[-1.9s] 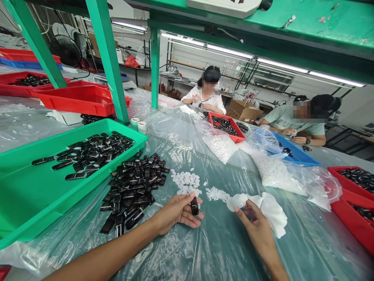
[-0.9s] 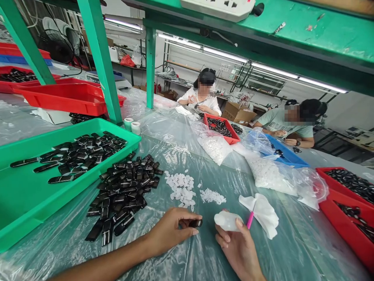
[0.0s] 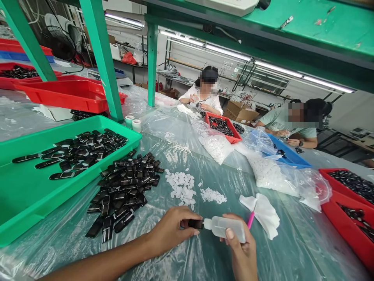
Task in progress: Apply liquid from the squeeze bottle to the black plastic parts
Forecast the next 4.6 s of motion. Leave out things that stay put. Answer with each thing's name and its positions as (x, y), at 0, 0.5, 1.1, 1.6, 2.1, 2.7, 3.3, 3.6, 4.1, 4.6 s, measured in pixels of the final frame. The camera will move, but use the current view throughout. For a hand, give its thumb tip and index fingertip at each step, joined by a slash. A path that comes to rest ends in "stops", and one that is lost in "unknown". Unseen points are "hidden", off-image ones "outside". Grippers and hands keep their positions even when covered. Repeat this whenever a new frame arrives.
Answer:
right hand: (228, 226)/(226, 218) (226, 230)/(226, 222) (224, 233)/(224, 223) (226, 233)/(223, 221) (225, 231)/(223, 221) (233, 227)/(226, 218) (228, 231)/(225, 220) (227, 228)/(225, 219) stops

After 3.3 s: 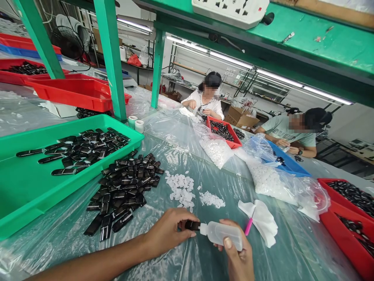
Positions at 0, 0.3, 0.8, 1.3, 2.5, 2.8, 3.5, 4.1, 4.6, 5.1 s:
translucent squeeze bottle: (223, 234) (223, 233) (222, 234) (223, 236) (226, 228) (222, 233) (220, 234) (234, 216) (233, 220) (233, 220)
black plastic part: (192, 225) (192, 225) (192, 225) (193, 225) (192, 220) (192, 220) (191, 221) (193, 217) (194, 234) (194, 239)
left hand: (198, 234)/(201, 228) (197, 233)/(202, 227) (196, 234)/(201, 227) (196, 233)/(203, 227) (195, 227)/(201, 219) (194, 226)/(200, 221) (194, 229)/(199, 223) (198, 228)/(203, 221) (199, 245)/(203, 245) (199, 252)/(204, 251)
right hand: (226, 235)/(223, 224) (226, 232)/(224, 223) (226, 232)/(223, 223) (228, 232)/(222, 224) (231, 222)/(222, 218) (222, 229)/(217, 225) (219, 230)/(218, 226) (227, 219)/(231, 210) (224, 223)/(223, 216) (198, 210)/(192, 205)

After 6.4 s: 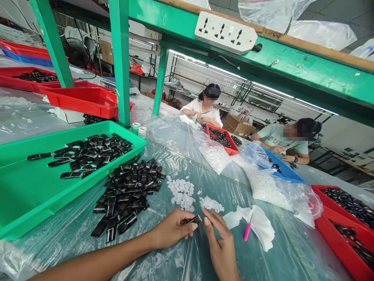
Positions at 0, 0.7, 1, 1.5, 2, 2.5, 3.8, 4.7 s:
black plastic part: hidden hidden hidden hidden hidden hidden (151, 181) (194, 201)
left hand: (201, 225)/(198, 237) (201, 227)/(199, 236) (201, 228)/(202, 237) (201, 229)/(200, 241) (202, 229)/(199, 244) (198, 219)/(202, 235) (157, 182)/(159, 182) (194, 199)/(195, 197)
right hand: (206, 221)/(200, 210) (205, 212)/(202, 214) (205, 224)/(202, 221) (202, 230)/(201, 221) (202, 234)/(197, 225) (210, 226)/(204, 222) (232, 235)/(227, 233) (233, 227)/(233, 221)

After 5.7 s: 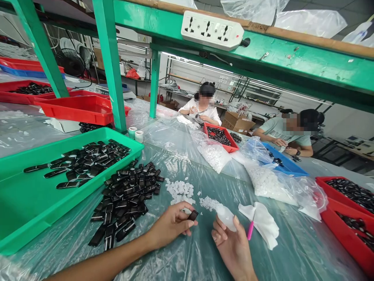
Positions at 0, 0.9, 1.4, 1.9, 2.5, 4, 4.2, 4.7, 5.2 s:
translucent squeeze bottle: (226, 216) (218, 229) (218, 231) (218, 232) (218, 232) (215, 232) (215, 232) (217, 234) (219, 235)
black plastic part: (192, 216) (191, 222) (191, 221) (191, 221) (189, 224) stops
left hand: (195, 221)/(196, 214) (193, 227)/(200, 221) (195, 226)/(199, 221) (194, 230)/(200, 220) (194, 228)/(205, 222) (194, 229)/(199, 224) (194, 230)/(198, 223) (194, 231)/(197, 228) (195, 231)/(200, 228)
right hand: (233, 214)/(227, 218) (219, 226)/(217, 219) (217, 228)/(217, 222) (216, 230)/(216, 223) (217, 229)/(218, 223) (213, 228)/(214, 223) (213, 229)/(214, 223) (214, 231)/(215, 227) (213, 231)/(217, 227)

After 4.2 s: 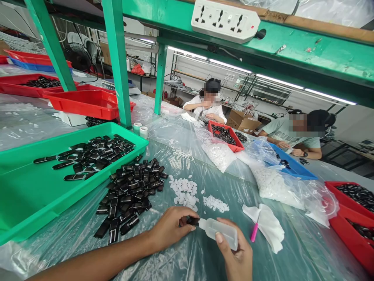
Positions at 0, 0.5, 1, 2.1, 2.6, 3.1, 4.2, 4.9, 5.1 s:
translucent squeeze bottle: (220, 232) (221, 234) (223, 235) (223, 234) (226, 235) (222, 234) (222, 233) (229, 225) (227, 225)
left hand: (197, 228)/(202, 222) (198, 230)/(201, 226) (199, 229)/(204, 227) (202, 226)/(207, 225) (201, 227)/(208, 224) (199, 234)/(201, 226) (197, 231)/(198, 228) (198, 229)/(204, 229) (197, 228)/(203, 228)
right hand: (218, 229)/(219, 222) (218, 231)/(219, 227) (218, 231)/(221, 227) (220, 232)/(221, 225) (221, 231)/(224, 227) (220, 230)/(220, 224) (219, 230)/(221, 225) (238, 218)/(228, 224) (236, 218)/(227, 223)

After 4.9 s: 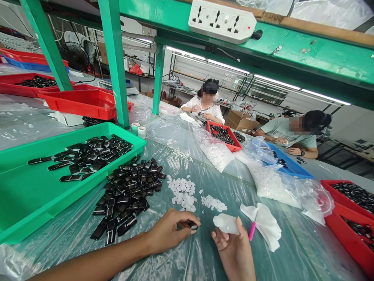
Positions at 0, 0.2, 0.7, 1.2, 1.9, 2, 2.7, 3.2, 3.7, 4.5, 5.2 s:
translucent squeeze bottle: (226, 224) (224, 224) (222, 228) (220, 234) (219, 234) (219, 233) (221, 233) (220, 237) (226, 228) (220, 235) (229, 221)
left hand: (196, 229)/(202, 228) (195, 228)/(201, 228) (197, 233)/(199, 226) (198, 236)/(199, 228) (197, 237)/(194, 229) (197, 238)/(198, 227) (197, 231)/(203, 225) (198, 235)/(201, 230) (197, 232)/(200, 223) (199, 236)/(199, 228) (198, 234)/(203, 224)
right hand: (235, 217)/(226, 223) (233, 218)/(224, 223) (225, 222)/(218, 220) (217, 230)/(220, 225) (218, 231)/(217, 226) (220, 229)/(218, 224) (220, 227)/(220, 223) (215, 235)/(219, 228) (232, 220)/(223, 218) (219, 232)/(219, 224) (232, 219)/(228, 210)

